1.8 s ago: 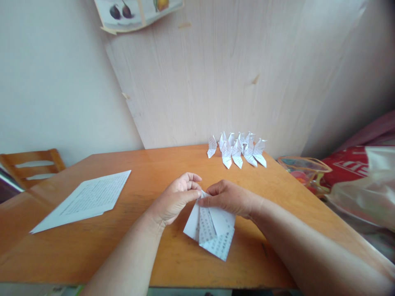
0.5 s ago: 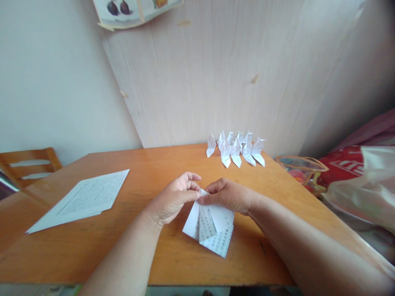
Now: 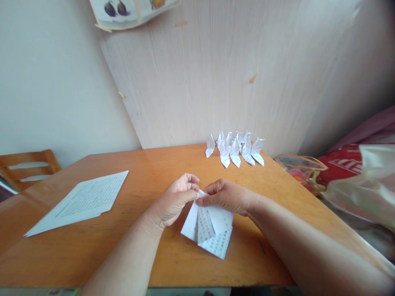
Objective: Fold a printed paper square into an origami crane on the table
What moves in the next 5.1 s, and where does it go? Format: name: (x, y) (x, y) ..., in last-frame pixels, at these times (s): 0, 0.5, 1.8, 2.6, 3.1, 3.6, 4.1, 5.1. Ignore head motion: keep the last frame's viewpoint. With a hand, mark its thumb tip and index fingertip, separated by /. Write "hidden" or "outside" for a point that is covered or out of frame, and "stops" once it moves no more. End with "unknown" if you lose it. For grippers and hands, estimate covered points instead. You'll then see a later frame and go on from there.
partly folded printed paper square: (207, 224) (206, 226) (205, 206) (204, 202) (204, 201) (204, 201) (205, 202) (199, 184)
left hand: (200, 197)/(198, 183) (200, 194)/(196, 182) (202, 180)/(197, 183) (205, 185)/(198, 190) (204, 185)/(197, 191) (204, 186)/(197, 191) (204, 186)/(196, 192) (193, 174)/(189, 179)
right hand: (196, 203)/(205, 208) (195, 203)/(202, 209) (201, 185)/(204, 192) (201, 183)/(206, 183) (202, 178)/(209, 183) (202, 179)/(209, 185) (205, 176)/(211, 182) (220, 157)/(213, 167)

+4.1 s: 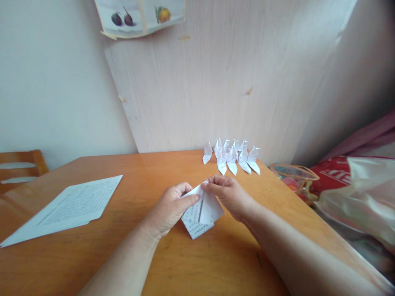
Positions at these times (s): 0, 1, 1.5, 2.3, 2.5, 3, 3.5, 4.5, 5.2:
partly folded printed paper square: (201, 211) (196, 192) (194, 184) (196, 179) (197, 181) (196, 181) (195, 183) (195, 183) (196, 196)
left hand: (201, 195)/(193, 200) (190, 181)/(186, 186) (190, 181)/(187, 179) (185, 179)/(185, 178) (186, 180)/(187, 178) (184, 180)/(185, 180) (177, 178)/(176, 184) (176, 176)/(179, 180) (184, 181)/(183, 190)
right hand: (202, 184)/(208, 190) (218, 165)/(210, 175) (198, 190)/(194, 187) (195, 190)/(192, 187) (196, 189)/(194, 186) (195, 191)/(194, 187) (194, 193)/(192, 189) (194, 192)/(193, 189) (201, 182)/(203, 182)

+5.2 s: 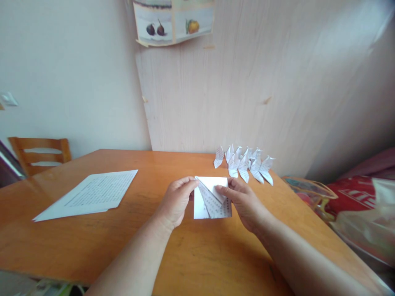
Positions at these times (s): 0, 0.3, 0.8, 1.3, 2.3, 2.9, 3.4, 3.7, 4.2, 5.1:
partly folded printed paper square: (212, 197) (212, 198) (210, 199) (209, 208) (207, 213) (206, 213) (206, 216) (209, 221) (212, 210) (213, 212)
left hand: (201, 181)/(199, 190) (199, 182)/(197, 189) (198, 182)/(197, 186) (203, 185)/(203, 190) (206, 188)/(206, 192) (206, 188)/(204, 193) (206, 189)/(205, 194) (209, 191)/(208, 195) (206, 185)/(202, 185) (211, 190)/(209, 196)
right hand: (218, 185)/(219, 185) (219, 186)/(218, 185) (216, 188)/(217, 185) (219, 189)/(217, 189) (217, 196)/(212, 196) (211, 206)/(213, 198) (214, 203)/(212, 199) (214, 194)/(214, 192) (215, 189)/(219, 196) (214, 189)/(216, 195)

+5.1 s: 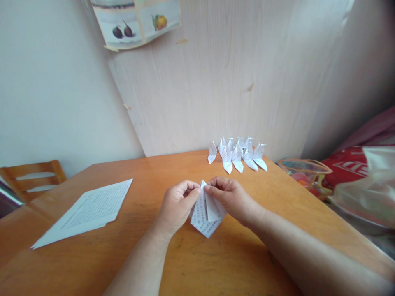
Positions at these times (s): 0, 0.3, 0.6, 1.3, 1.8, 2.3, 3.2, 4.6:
partly folded printed paper square: (207, 210) (206, 210) (206, 212) (206, 223) (204, 207) (203, 205) (197, 194) (206, 186)
left hand: (202, 189)/(201, 194) (201, 188)/(200, 194) (202, 189)/(200, 195) (199, 194)/(200, 186) (191, 188)/(191, 180) (195, 183)/(193, 188) (183, 176)/(185, 180) (191, 185)/(191, 191)
right hand: (204, 187)/(208, 193) (204, 187)/(208, 194) (204, 188)/(208, 194) (203, 195)/(207, 201) (207, 194)/(207, 184) (207, 190)/(208, 177) (201, 198)/(200, 199) (216, 180)/(217, 176)

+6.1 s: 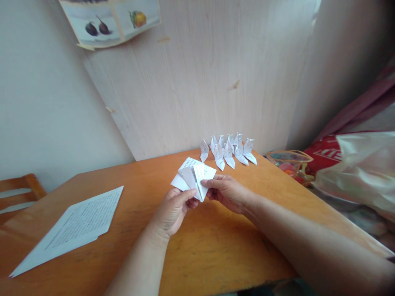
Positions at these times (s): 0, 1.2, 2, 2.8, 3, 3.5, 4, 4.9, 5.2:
right hand: (203, 183)/(206, 187) (203, 185)/(204, 189) (202, 188)/(203, 192) (202, 188)/(201, 191) (201, 188)/(201, 192) (201, 188)/(200, 193) (200, 189)/(200, 195) stops

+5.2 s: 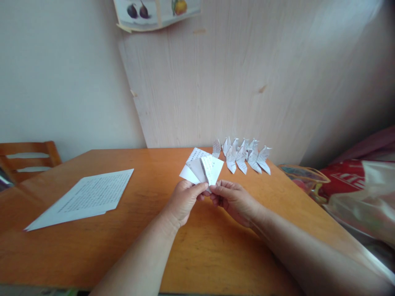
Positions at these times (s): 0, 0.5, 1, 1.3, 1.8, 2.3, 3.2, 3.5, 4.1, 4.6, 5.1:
left hand: (209, 185)/(210, 191) (209, 185)/(210, 191) (209, 183)/(209, 188) (213, 184)/(211, 184) (211, 182)/(209, 184) (210, 181)/(209, 184) (210, 183)/(207, 185) (210, 182)/(207, 183) (209, 181)/(207, 182) (208, 180)/(206, 181) (206, 179)/(204, 178)

